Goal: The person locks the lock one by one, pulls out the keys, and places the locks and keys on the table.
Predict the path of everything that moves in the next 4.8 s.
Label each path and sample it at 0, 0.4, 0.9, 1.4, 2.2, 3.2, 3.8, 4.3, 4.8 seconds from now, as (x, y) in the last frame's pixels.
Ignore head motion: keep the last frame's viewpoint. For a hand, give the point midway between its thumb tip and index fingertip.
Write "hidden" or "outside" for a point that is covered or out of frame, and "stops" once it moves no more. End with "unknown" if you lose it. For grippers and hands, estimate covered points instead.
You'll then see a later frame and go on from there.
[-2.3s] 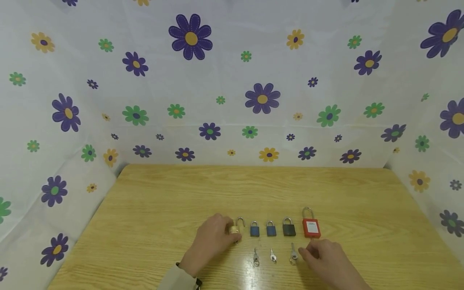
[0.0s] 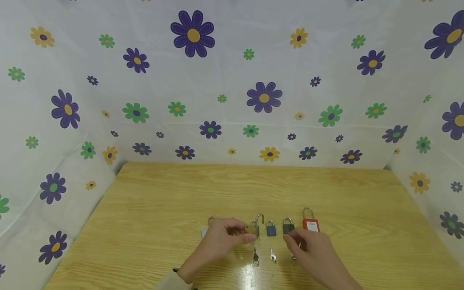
brass padlock: (253, 229) (260, 238) (263, 239) (264, 240) (263, 240) (265, 243) stops
left hand: (245, 230) (253, 237) (256, 240) (256, 240) (254, 237) (257, 241) (257, 243) (255, 245) (255, 241)
right hand: (273, 235) (259, 227) (255, 223) (256, 224) (255, 229) (256, 234) stops

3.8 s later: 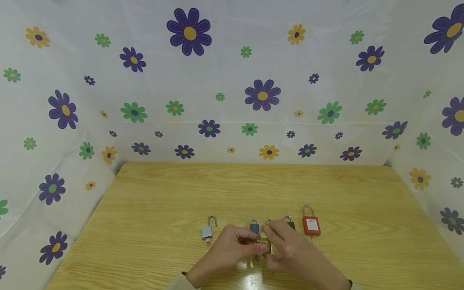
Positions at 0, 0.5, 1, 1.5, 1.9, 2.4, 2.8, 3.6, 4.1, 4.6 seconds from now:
brass padlock: (264, 244) (264, 246) (262, 243) (257, 233) (256, 229) (256, 228) (256, 226) (236, 213) (228, 214) (226, 214)
small silver key: hidden hidden hidden hidden hidden hidden (261, 237) (256, 243) (246, 244) hidden
left hand: (256, 242) (255, 243) (255, 239) (250, 230) (250, 227) (249, 226) (250, 226) (233, 212) (225, 214) (222, 212)
right hand: (256, 235) (256, 236) (254, 234) (253, 233) (250, 236) (250, 237) (252, 239) (247, 243) (242, 246) (237, 244)

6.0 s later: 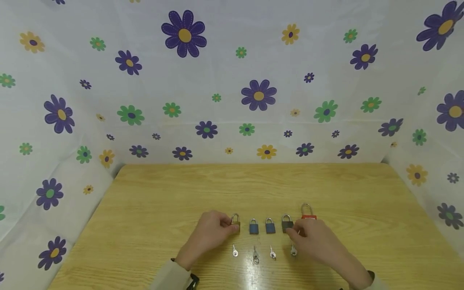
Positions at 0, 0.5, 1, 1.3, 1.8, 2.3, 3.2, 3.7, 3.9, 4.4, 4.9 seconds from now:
silver padlock: hidden hidden hidden hidden (208, 229) (207, 232) (211, 219) (222, 218) (226, 221) (241, 226) (249, 230)
left hand: (230, 223) (226, 224) (227, 223) (211, 213) (206, 229) (205, 231) (209, 217) (217, 217) (221, 220) (234, 226) (241, 230)
right hand: (278, 231) (290, 233) (294, 234) (295, 233) (295, 234) (295, 236) (295, 236) (286, 233) (276, 228) (249, 222) (244, 217)

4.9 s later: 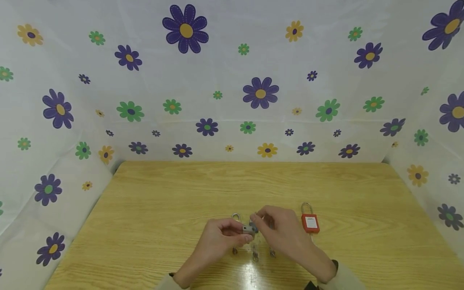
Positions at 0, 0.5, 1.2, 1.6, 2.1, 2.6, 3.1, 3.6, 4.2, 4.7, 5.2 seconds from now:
silver padlock: (249, 229) (250, 229) (250, 229) (248, 227) (246, 227) (243, 220) (247, 226) (247, 227) (243, 224) (228, 221) (214, 220)
small silver key: hidden hidden hidden hidden hidden (252, 229) (249, 238) (248, 240) (245, 240) (242, 248) (234, 248)
left hand: (241, 229) (244, 229) (243, 228) (242, 226) (241, 226) (236, 217) (239, 220) (238, 222) (236, 219) (222, 216) (209, 215)
right hand: (244, 216) (244, 214) (243, 215) (242, 218) (240, 218) (245, 223) (241, 234) (238, 237) (237, 239) (234, 245) (226, 249)

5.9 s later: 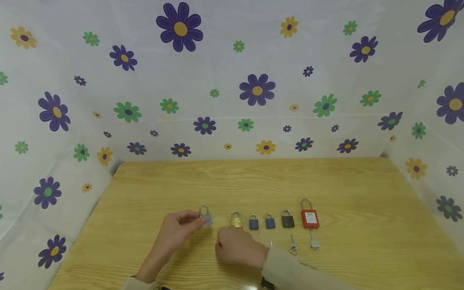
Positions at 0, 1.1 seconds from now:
silver padlock: (206, 218) (217, 221)
left hand: (201, 212) (211, 215)
right hand: (217, 242) (260, 212)

